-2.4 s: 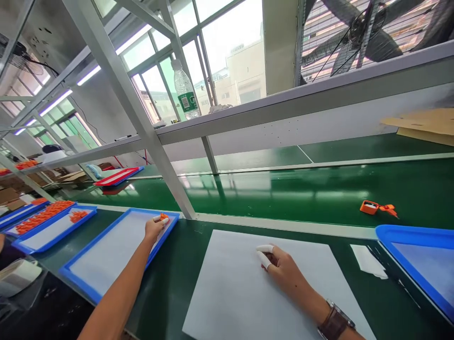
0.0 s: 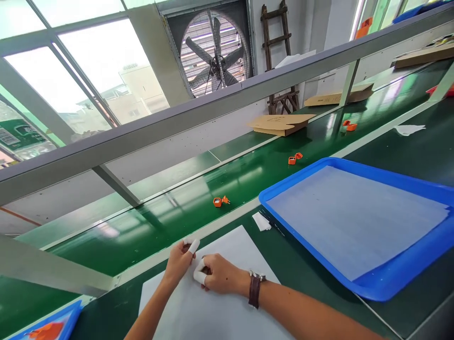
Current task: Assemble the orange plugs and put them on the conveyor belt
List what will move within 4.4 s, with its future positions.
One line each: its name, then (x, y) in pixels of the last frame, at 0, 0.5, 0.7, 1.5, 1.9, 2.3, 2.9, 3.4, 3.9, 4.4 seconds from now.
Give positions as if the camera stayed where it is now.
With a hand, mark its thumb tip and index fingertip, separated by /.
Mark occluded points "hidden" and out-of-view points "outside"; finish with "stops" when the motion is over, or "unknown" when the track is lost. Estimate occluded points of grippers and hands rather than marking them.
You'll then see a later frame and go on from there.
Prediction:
orange plug: (220, 202) (216, 203) (219, 209) (164, 287) (166, 286) (172, 287) (181, 284) (184, 283) (182, 286) (184, 282)
left hand: (199, 242)/(198, 243) (218, 208)/(213, 200) (216, 216)/(212, 209) (183, 285)/(184, 271) (183, 284)/(181, 275) (185, 286)/(186, 278) (193, 291)/(190, 275) (193, 290)/(192, 274) (195, 291)/(192, 273) (194, 289)/(192, 270)
right hand: (202, 278)/(202, 282) (203, 278)/(210, 277) (202, 277)/(207, 276) (189, 283)/(187, 278) (189, 292)/(186, 287) (190, 289)/(187, 281) (194, 281)/(192, 279) (196, 282)/(192, 280) (192, 275)/(193, 281) (194, 279)/(194, 276)

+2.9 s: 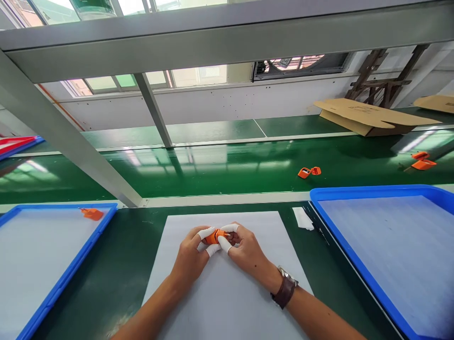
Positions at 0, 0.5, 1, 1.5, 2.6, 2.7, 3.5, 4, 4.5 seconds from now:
orange plug: (216, 237) (216, 236) (214, 239) (217, 236) (88, 218) (80, 217) stops
orange plug: (306, 173) (306, 173) (306, 173) (306, 173) (306, 173) (306, 173) (306, 173) (306, 173) (317, 202)
right hand: (221, 237)/(218, 234) (222, 239)/(218, 235) (223, 232)/(220, 237) (223, 236)/(221, 233) (222, 239)/(218, 237) (223, 240)/(218, 238) (229, 235)/(225, 239) (228, 237)/(230, 242) (230, 240)/(234, 244)

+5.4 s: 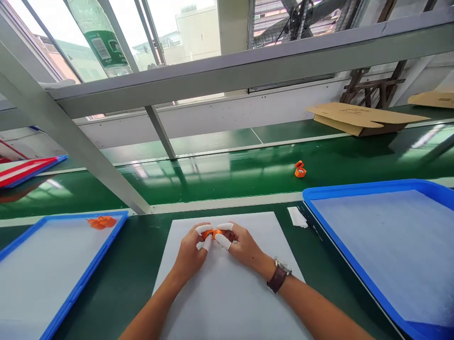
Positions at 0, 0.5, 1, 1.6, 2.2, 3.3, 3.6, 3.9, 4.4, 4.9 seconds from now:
orange plug: (212, 234) (210, 232) (213, 234) (215, 238) (212, 232) (77, 237) (83, 231) (89, 225) stops
orange plug: (300, 171) (300, 171) (300, 171) (300, 171) (300, 171) (300, 171) (300, 171) (300, 171) (219, 177) (233, 216)
left hand: (210, 238)/(214, 229) (209, 236)/(211, 228) (211, 243)/(215, 228) (212, 242)/(216, 235) (213, 239)/(212, 227) (85, 232)/(78, 235) unknown
right hand: (219, 236)/(216, 230) (217, 235)/(217, 227) (222, 234)/(219, 227) (221, 241)/(215, 237) (226, 222)/(221, 230) (219, 239)/(216, 239) (218, 239)/(216, 238) (220, 237)/(215, 237) (226, 235)/(220, 238) (241, 209)/(232, 219)

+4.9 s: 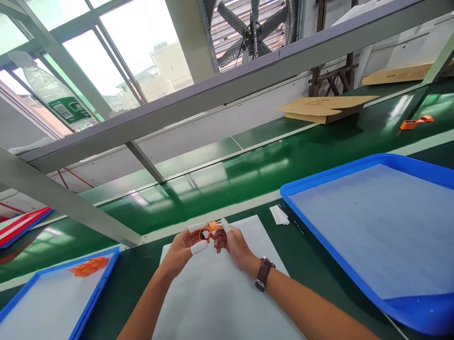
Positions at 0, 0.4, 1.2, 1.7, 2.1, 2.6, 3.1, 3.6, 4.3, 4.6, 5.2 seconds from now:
orange plug: (209, 231) (186, 251) (184, 253) (188, 252) (187, 247) (152, 243) (61, 291) (71, 286) (80, 274) stops
left hand: (206, 241)/(206, 225) (196, 253)/(197, 244) (201, 262)/(202, 247) (204, 262)/(204, 250) (202, 257)/(200, 243) (164, 244)/(167, 241) (85, 275)/(78, 278) (96, 270)/(83, 269) (209, 237)/(206, 246) (210, 237)/(210, 246) (210, 239)/(209, 248)
right hand: (219, 222)/(214, 234) (203, 255)/(203, 247) (205, 254)/(203, 251) (205, 254)/(206, 254) (211, 232)/(208, 243) (207, 244)/(209, 252) (206, 250)/(208, 256) (207, 253)/(208, 256) (208, 246)/(207, 251) (211, 239)/(210, 246) (209, 240)/(204, 240)

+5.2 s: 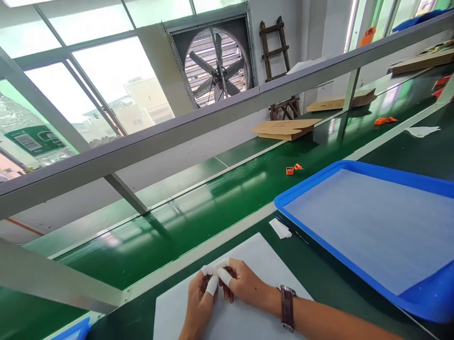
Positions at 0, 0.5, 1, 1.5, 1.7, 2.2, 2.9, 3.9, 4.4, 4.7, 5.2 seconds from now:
orange plug: (292, 170) (292, 170) (292, 170) (292, 170) (292, 170) (292, 170) (292, 170) (263, 211) (204, 298) (187, 305) (179, 306)
left hand: (219, 274)/(219, 287) (223, 276)/(226, 301) (223, 275)/(228, 300) (224, 275)/(220, 299) (226, 276)/(219, 291) (222, 273)/(217, 292) (217, 233)/(217, 237) (237, 230)/(227, 216) (214, 298)/(212, 275) (210, 298)/(209, 283) (205, 295)/(204, 281)
right hand: (219, 276)/(212, 277) (223, 283)/(217, 283) (225, 285)/(220, 284) (225, 285)/(216, 281) (225, 286)/(213, 279) (223, 278)/(213, 271) (224, 264)/(216, 261) (224, 257)/(220, 258) (217, 278)/(217, 275) (217, 292)/(216, 284) (214, 283)/(212, 285)

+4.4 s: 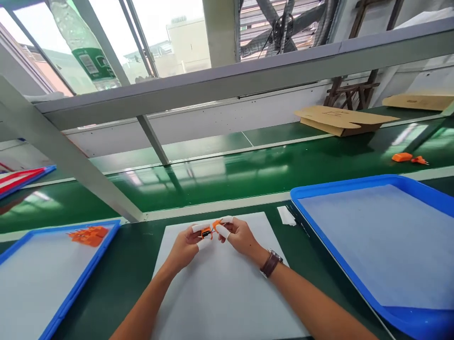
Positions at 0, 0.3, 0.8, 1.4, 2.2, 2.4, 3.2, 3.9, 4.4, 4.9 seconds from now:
orange plug: (210, 230) (200, 232) (194, 232) (198, 230) (202, 234) (203, 234) (203, 226) (209, 230) (206, 227) (199, 230)
right hand: (217, 228)/(216, 226) (214, 237)/(214, 231) (213, 231)/(210, 231) (212, 236)/(212, 226) (215, 237)/(211, 232) (215, 238)/(211, 235) (216, 227)/(214, 229) (222, 222)/(219, 225) (221, 229)/(213, 224) (219, 229)/(220, 219)

